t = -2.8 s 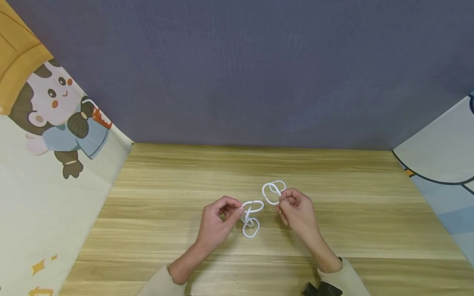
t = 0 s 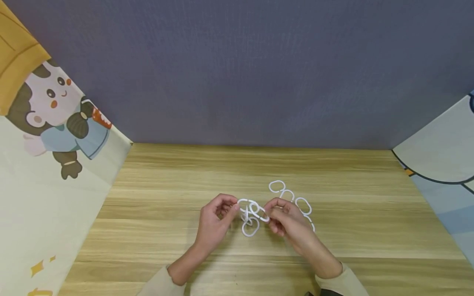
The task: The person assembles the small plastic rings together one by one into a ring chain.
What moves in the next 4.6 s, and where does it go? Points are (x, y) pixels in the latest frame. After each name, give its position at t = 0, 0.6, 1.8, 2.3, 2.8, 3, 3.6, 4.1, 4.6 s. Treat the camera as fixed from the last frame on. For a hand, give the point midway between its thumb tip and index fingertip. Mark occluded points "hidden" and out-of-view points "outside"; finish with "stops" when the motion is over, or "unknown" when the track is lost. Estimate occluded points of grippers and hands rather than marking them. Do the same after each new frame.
white plastic ring chain: (249, 219) (252, 222) (261, 222) (262, 221) (262, 221) (262, 220) (256, 221) stops
white plastic ring: (258, 211) (256, 216) (255, 212) (254, 211) (253, 211) (252, 211) (240, 213) (236, 216) (237, 218)
left hand: (241, 207) (243, 208) (248, 213) (247, 213) (246, 212) (244, 213) (233, 216) (230, 219) (231, 220)
right hand: (268, 216) (265, 217) (265, 212) (266, 212) (274, 212) (283, 213) (302, 214) (309, 223) (305, 234)

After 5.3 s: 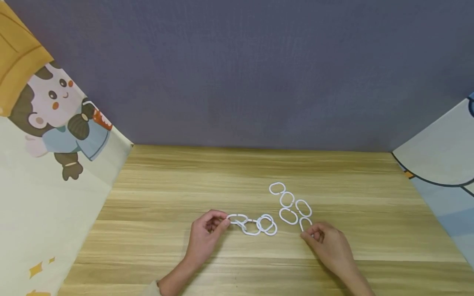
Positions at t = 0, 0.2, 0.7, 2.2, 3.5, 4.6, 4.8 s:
white plastic ring chain: (253, 224) (253, 224) (254, 224) (253, 223) (246, 228) stops
white plastic ring: (306, 226) (308, 223) (314, 219) (275, 206) (244, 219) (247, 228) (245, 228)
right hand: (308, 237) (310, 234) (322, 231) (285, 217) (253, 227) stops

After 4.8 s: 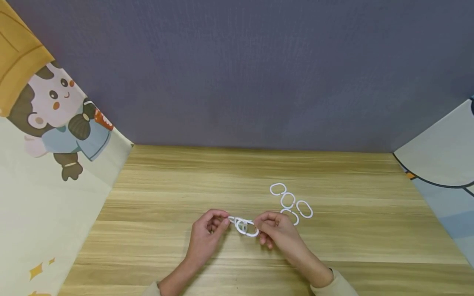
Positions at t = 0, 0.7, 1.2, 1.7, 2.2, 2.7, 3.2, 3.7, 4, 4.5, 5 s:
white plastic ring chain: (244, 226) (246, 226) (245, 230) (247, 230) (253, 228) stops
left hand: (231, 221) (239, 232) (238, 232) (237, 230) stops
right hand: (256, 228) (252, 228) (252, 227) (255, 227) (269, 224) (285, 224) (291, 225) (293, 228) (292, 229) (294, 227) (300, 220)

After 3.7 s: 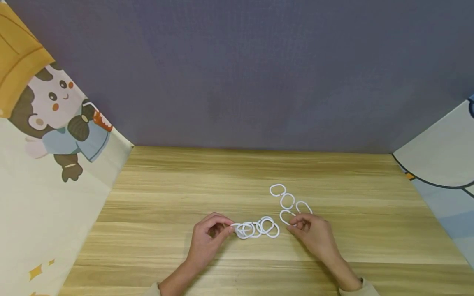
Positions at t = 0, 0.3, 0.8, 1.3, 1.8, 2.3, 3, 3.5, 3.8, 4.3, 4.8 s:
white plastic ring chain: (256, 229) (256, 229) (256, 229) (256, 229) (256, 229) (256, 229) (252, 230) (248, 235) (245, 235) stops
white plastic ring: (289, 218) (287, 219) (287, 219) (290, 213) (289, 216) (283, 219) (266, 224) (256, 229) (251, 230) (251, 232) (253, 240)
right hand: (292, 229) (292, 229) (293, 228) (300, 220) (300, 220) (294, 227) (277, 231) (265, 237) (260, 238) stops

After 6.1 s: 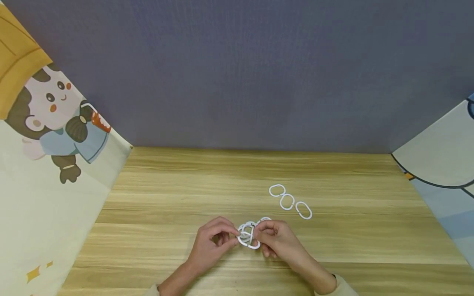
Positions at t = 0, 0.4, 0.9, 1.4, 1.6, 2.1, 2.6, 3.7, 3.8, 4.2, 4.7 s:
white plastic ring chain: (249, 230) (249, 231) (249, 232) (258, 230) (257, 233) (258, 228) stops
right hand: (255, 239) (255, 239) (260, 231) (279, 214) (286, 210) (298, 198) (303, 198) (304, 205) (304, 205) (305, 204) (303, 201)

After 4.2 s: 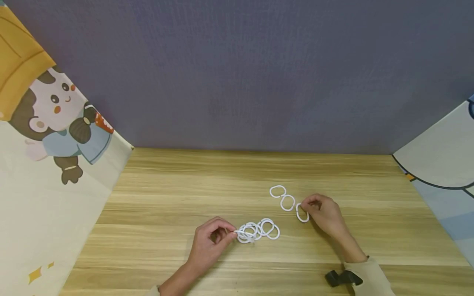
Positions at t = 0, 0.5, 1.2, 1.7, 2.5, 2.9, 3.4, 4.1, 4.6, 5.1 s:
white plastic ring chain: (258, 231) (258, 231) (256, 235) (257, 231) (247, 237) (246, 238) (246, 238) (246, 234) stops
white plastic ring: (302, 213) (300, 209) (288, 218) (275, 225) (256, 238) (253, 239) (253, 241) (252, 241) (252, 234) (255, 224)
right hand: (306, 207) (304, 204) (294, 212) (281, 219) (262, 233) (259, 233) (257, 234) (255, 235) (258, 227) (264, 224)

